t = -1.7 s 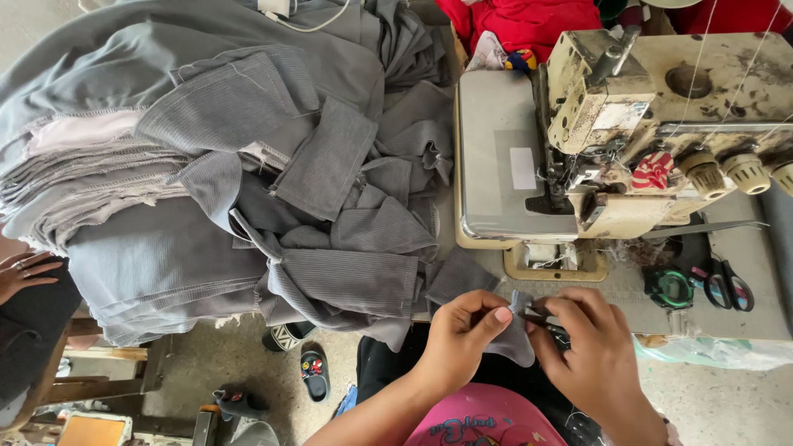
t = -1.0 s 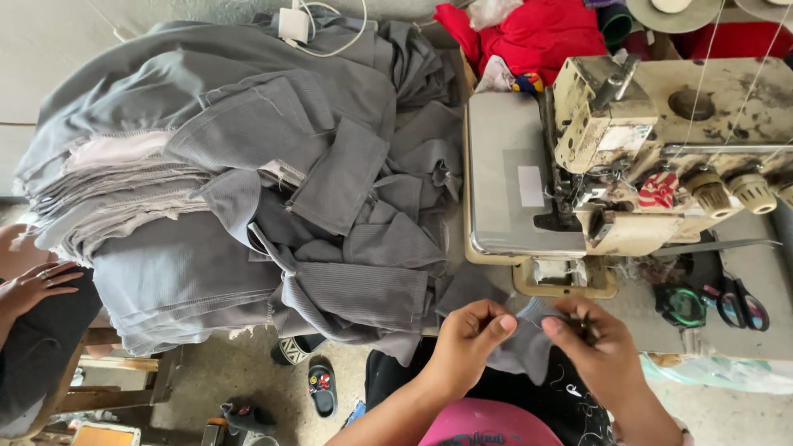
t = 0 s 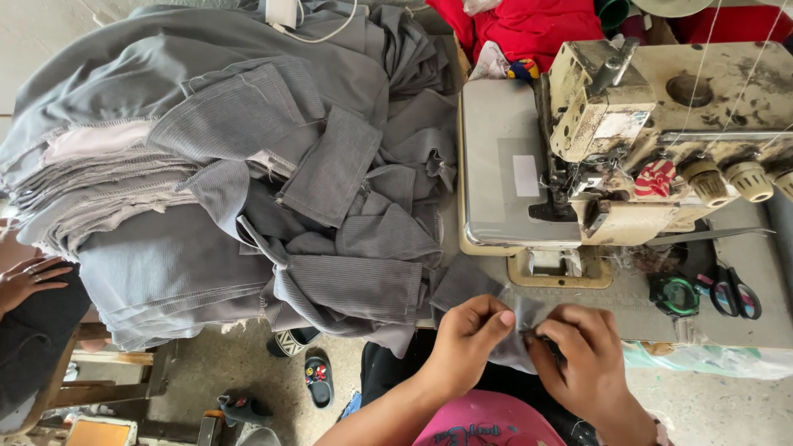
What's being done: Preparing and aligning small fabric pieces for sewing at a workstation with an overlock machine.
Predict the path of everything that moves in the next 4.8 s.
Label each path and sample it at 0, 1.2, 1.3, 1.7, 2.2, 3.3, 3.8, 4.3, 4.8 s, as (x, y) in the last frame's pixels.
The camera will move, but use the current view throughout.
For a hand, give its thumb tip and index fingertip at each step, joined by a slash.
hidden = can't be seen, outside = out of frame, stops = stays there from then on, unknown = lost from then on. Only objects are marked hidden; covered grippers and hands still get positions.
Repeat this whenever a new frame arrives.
small grey ribbed fabric piece: (518, 331) (507, 345) (507, 344) (508, 345) (506, 344) (518, 337) (522, 335) (519, 372) (529, 356)
black thread snips: (550, 344) (549, 329) (550, 328) (550, 328) (550, 329) (560, 346) (568, 350) (587, 348) (604, 323)
left hand: (511, 313)/(505, 329) (506, 312)/(507, 322) (506, 313)/(506, 322) (507, 313)/(508, 320) (506, 314)/(505, 323) (513, 312)/(494, 334) (518, 318)/(512, 334) (521, 321)/(512, 335) (542, 356)/(519, 345)
right hand: (532, 334)/(541, 329) (539, 327)/(547, 319) (538, 326)/(546, 319) (540, 326)/(546, 316) (537, 326)/(543, 318) (534, 327)/(527, 316) (534, 345)/(530, 350) (562, 338)/(570, 352) (580, 329)/(579, 336)

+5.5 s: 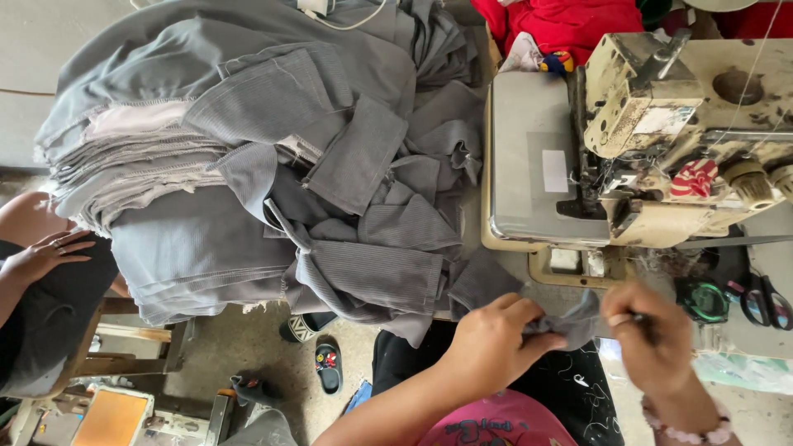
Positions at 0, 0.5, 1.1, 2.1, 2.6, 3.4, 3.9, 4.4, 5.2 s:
small grey ribbed fabric piece: (567, 325) (537, 325) (539, 341) (555, 310) (445, 265) (532, 334) (538, 334) (534, 318) (537, 320)
black thread snips: (642, 323) (577, 342) (600, 334) (698, 312) (652, 322) (582, 338) (610, 305) (580, 323) (594, 345)
left hand: (563, 344)/(538, 321) (528, 325)/(521, 318) (541, 343)/(533, 328) (502, 301)/(484, 300) (382, 240)/(387, 228) (552, 366)/(538, 276) (536, 305)/(531, 311) (534, 303)/(526, 313) (547, 319)/(547, 313)
right hand: (614, 319)/(613, 333) (566, 352)/(563, 355) (572, 346)/(570, 364) (662, 312)/(659, 324) outside (545, 341)/(525, 321) (584, 316)/(598, 287) (567, 323)/(575, 314) (567, 333)/(580, 327)

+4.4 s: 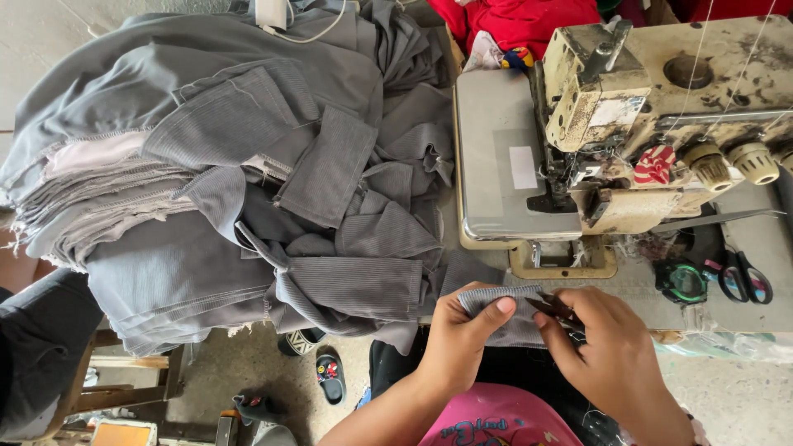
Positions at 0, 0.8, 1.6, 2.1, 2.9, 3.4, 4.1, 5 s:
small grey ribbed fabric piece: (514, 315) (516, 316) (527, 328) (524, 311) (524, 307) (525, 308) (531, 318) (562, 330)
black thread snips: (560, 315) (574, 336) (602, 306) (574, 321) (565, 315) (564, 317) (577, 332) hidden
left hand: (511, 300)/(505, 310) (526, 315)/(525, 309) (538, 314)/(525, 314) (521, 301)/(507, 321) (529, 308)/(523, 315) (526, 307)/(523, 308) (534, 319)/(536, 309) (567, 336)/(551, 327)
right hand: (547, 316)/(554, 307) (547, 326)/(559, 319) (575, 312)/(568, 323) (556, 318)/(564, 304) (551, 317)/(556, 304) (552, 318)/(556, 312) (547, 330)/(555, 331) (578, 397)/(619, 410)

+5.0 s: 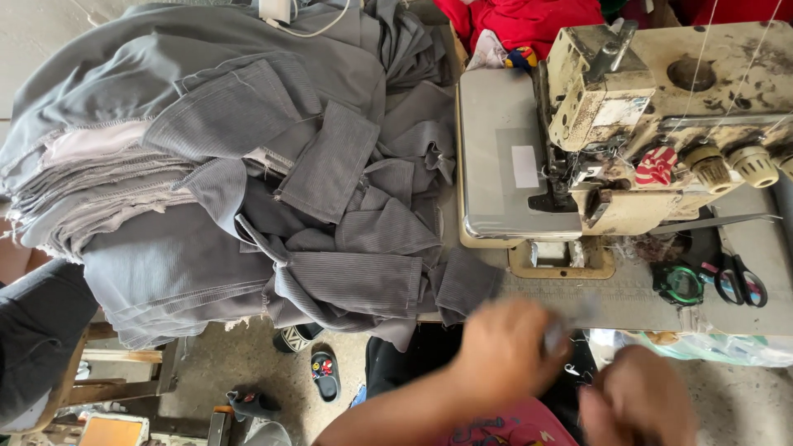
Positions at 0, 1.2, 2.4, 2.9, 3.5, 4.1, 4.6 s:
small grey ribbed fabric piece: (560, 331) (530, 319) (515, 284) (526, 287) (520, 290) (521, 292) (521, 298)
black thread snips: hidden (607, 343) (546, 284) (585, 315) (557, 310) (560, 317) hidden
left hand: (565, 337)/(549, 328) (543, 321)/(525, 322) (510, 272)/(504, 291) (512, 282)/(504, 291) (520, 298)/(512, 302) (520, 303)/(519, 299) (517, 298)/(519, 288)
right hand: (574, 398)/(614, 412) (558, 332)/(579, 333) (533, 287)/(539, 279) (550, 310)/(558, 307) (546, 300)/(541, 294) (542, 296)/(537, 293) (536, 357)/(534, 362)

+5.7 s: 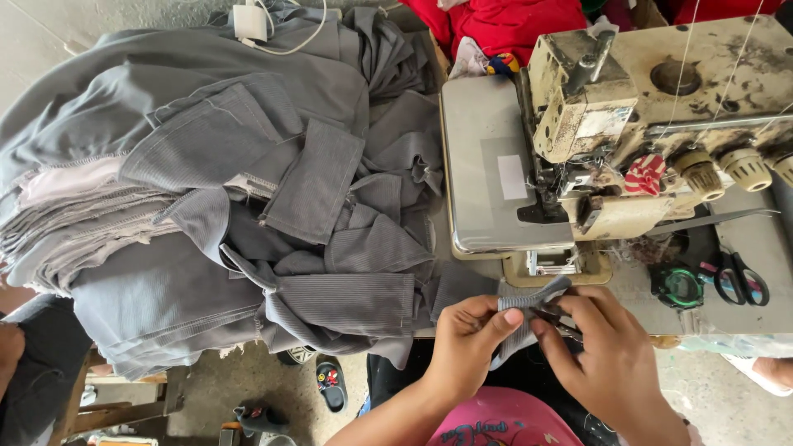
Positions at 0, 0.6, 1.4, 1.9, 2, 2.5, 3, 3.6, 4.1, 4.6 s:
small grey ribbed fabric piece: (520, 310) (525, 322) (522, 312) (529, 314) (531, 313) (539, 318) (549, 332) (536, 313) (532, 313) (536, 327)
black thread snips: (559, 322) (561, 324) (564, 340) (579, 340) (576, 339) (581, 361) (603, 328) (581, 320) (565, 323) (570, 332)
left hand: (519, 311)/(516, 326) (527, 310)/(515, 330) (525, 323)/(514, 333) (526, 318)/(523, 314) (531, 320)/(524, 318) (530, 335)/(532, 326) (543, 340)/(532, 340) (522, 310)/(525, 307) (523, 315)/(526, 315) (531, 313)/(526, 322)
right hand: (544, 320)/(553, 309) (541, 326)/(552, 309) (551, 318)/(544, 313) (561, 327)/(543, 320) (556, 326)/(547, 324) (561, 343)/(556, 359) (565, 333)/(555, 276) (561, 323)/(570, 307) (553, 321)/(557, 307) (545, 331)/(548, 318)

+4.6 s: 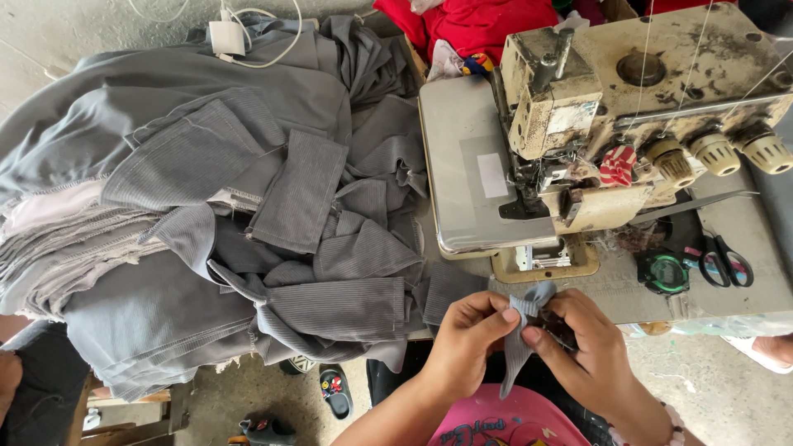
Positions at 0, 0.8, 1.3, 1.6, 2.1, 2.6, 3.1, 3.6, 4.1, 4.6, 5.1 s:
small grey ribbed fabric piece: (522, 325) (516, 313) (523, 311) (529, 331) (512, 333) (523, 331) (515, 341) (533, 358) (538, 348) (512, 295) (523, 279)
black thread snips: (555, 327) (563, 328) (582, 366) (589, 333) (552, 377) (609, 378) (644, 344) (654, 337) (645, 310) (650, 305) (679, 313)
left hand: (516, 311)/(511, 320) (516, 319)/(499, 329) (508, 311)/(494, 324) (495, 327)/(507, 337) (487, 328)/(491, 341) (489, 330)/(496, 334) (490, 318)/(485, 315) (509, 337)/(493, 333) (502, 382)/(480, 366) (422, 320)/(418, 306) (423, 321)/(434, 316)
right hand: (530, 328)/(533, 315) (535, 316)/(530, 311) (544, 363)/(560, 376) (551, 322)/(552, 323) (519, 349)/(514, 329) (576, 370)/(570, 380) (596, 329)/(582, 308) (607, 325)/(614, 347) (590, 315)/(591, 295) (608, 290)/(603, 272) (636, 296)/(636, 280)

